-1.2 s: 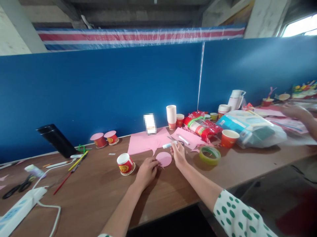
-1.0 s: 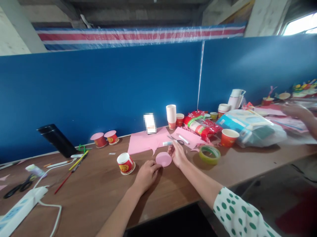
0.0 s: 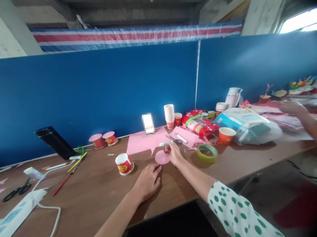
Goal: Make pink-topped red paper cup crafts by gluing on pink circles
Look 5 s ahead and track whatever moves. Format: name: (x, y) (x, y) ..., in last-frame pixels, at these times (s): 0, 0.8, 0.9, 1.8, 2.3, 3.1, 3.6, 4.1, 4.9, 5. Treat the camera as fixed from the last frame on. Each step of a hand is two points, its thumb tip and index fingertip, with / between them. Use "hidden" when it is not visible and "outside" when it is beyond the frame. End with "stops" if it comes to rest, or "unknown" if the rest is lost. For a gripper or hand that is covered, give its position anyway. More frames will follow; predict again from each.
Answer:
white glue stick: (164, 144) (165, 144) (165, 144) (172, 139) (164, 149) (166, 151) stops
left hand: (159, 177)/(164, 167) (143, 156)/(146, 148) (143, 152)/(147, 147) (160, 144)/(160, 148) (161, 168)/(163, 165) (160, 168)/(162, 165) stops
right hand: (169, 140)/(169, 145) (169, 141)/(169, 145) (169, 140)/(169, 145) (177, 135)/(175, 139) (165, 143)/(166, 148) (165, 152)/(167, 154) stops

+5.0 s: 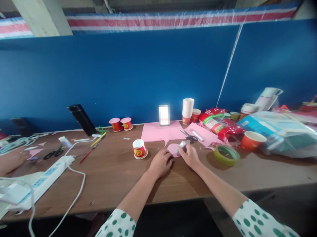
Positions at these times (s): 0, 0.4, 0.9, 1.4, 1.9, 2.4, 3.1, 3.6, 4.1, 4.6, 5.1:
pink paper circle: (174, 150) (174, 150) (175, 151) (175, 152) (177, 156) (174, 153) stops
white glue stick: (182, 145) (182, 145) (182, 145) (182, 145) (186, 141) (188, 139) (191, 138) (189, 139) (188, 140) (185, 143) (180, 148)
right hand: (179, 147)/(181, 149) (180, 146)/(180, 146) (180, 146)/(180, 144) (181, 146)/(180, 145) (185, 142)/(185, 139) (188, 140)/(187, 138) (190, 140)/(190, 136) (189, 141)/(188, 137) (188, 141)/(187, 138) (185, 143)/(184, 144) (178, 149)/(180, 152)

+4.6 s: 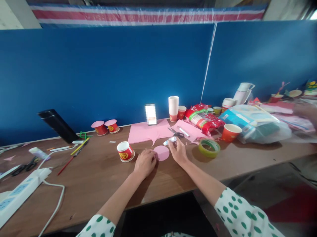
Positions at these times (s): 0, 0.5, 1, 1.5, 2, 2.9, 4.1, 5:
white glue stick: (170, 141) (165, 146) (163, 150) (161, 151) (161, 152) (166, 150) (163, 151) (163, 150)
right hand: (169, 141)/(170, 142) (164, 148)/(166, 151) (162, 152)/(164, 153) (160, 155)/(160, 154) (158, 157)/(163, 156) (164, 150)/(165, 153) (160, 153)/(163, 155) (160, 153)/(163, 154)

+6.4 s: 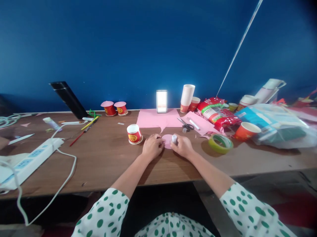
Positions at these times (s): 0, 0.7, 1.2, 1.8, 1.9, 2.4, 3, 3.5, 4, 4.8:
pink paper circle: (167, 141) (166, 140) (166, 140) (166, 141) (166, 140) (166, 136) (169, 132) stops
white glue stick: (174, 139) (193, 123) (195, 124) (197, 125) stops
left hand: (164, 143)/(165, 141) (162, 143)/(161, 138) (162, 143)/(159, 135) (164, 144)/(160, 135) (164, 145)/(161, 136) (163, 139)/(161, 129) (168, 132)/(166, 132) (170, 134)/(168, 135) (170, 135)/(169, 137) (172, 135)/(170, 138)
right hand: (171, 142)/(173, 141) (194, 124)/(195, 123) (188, 125)/(188, 121) (171, 140)/(170, 135) (171, 139)/(171, 133) (173, 134)/(173, 136) (174, 134)/(173, 135) (175, 134)/(172, 134) (175, 133)/(174, 135) (174, 131)/(175, 134)

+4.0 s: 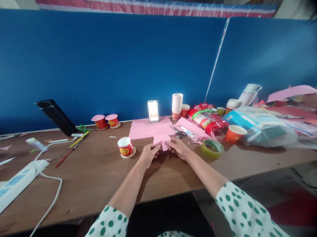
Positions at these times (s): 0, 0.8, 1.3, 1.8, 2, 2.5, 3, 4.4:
pink paper circle: (162, 142) (163, 142) (164, 142) (161, 140) (162, 140) (161, 141) (162, 144) (158, 148)
left hand: (162, 145)/(162, 147) (164, 145)/(162, 148) (164, 145)/(163, 148) (162, 143)/(161, 146) (163, 144)/(162, 145) (162, 143)/(160, 140) (162, 144)/(157, 138) (157, 144)/(157, 142)
right hand: (166, 142)/(167, 144) (166, 140)/(168, 143) (166, 140)/(168, 143) (164, 144)/(163, 141) (163, 145)/(163, 140) (163, 148)/(162, 140) (163, 147)/(162, 140) (163, 146)/(165, 149)

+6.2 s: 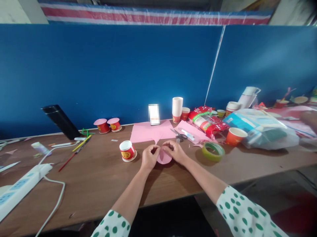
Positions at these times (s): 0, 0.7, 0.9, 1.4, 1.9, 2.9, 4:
pink paper circle: (164, 155) (169, 150) (167, 146) (162, 151) (161, 148) (160, 149) (159, 150)
right hand: (163, 148)/(163, 145) (166, 150)/(163, 140) (169, 141)/(164, 141) (166, 146)/(165, 145) (166, 147)/(167, 147) (166, 144)/(166, 146) (180, 138)/(178, 133)

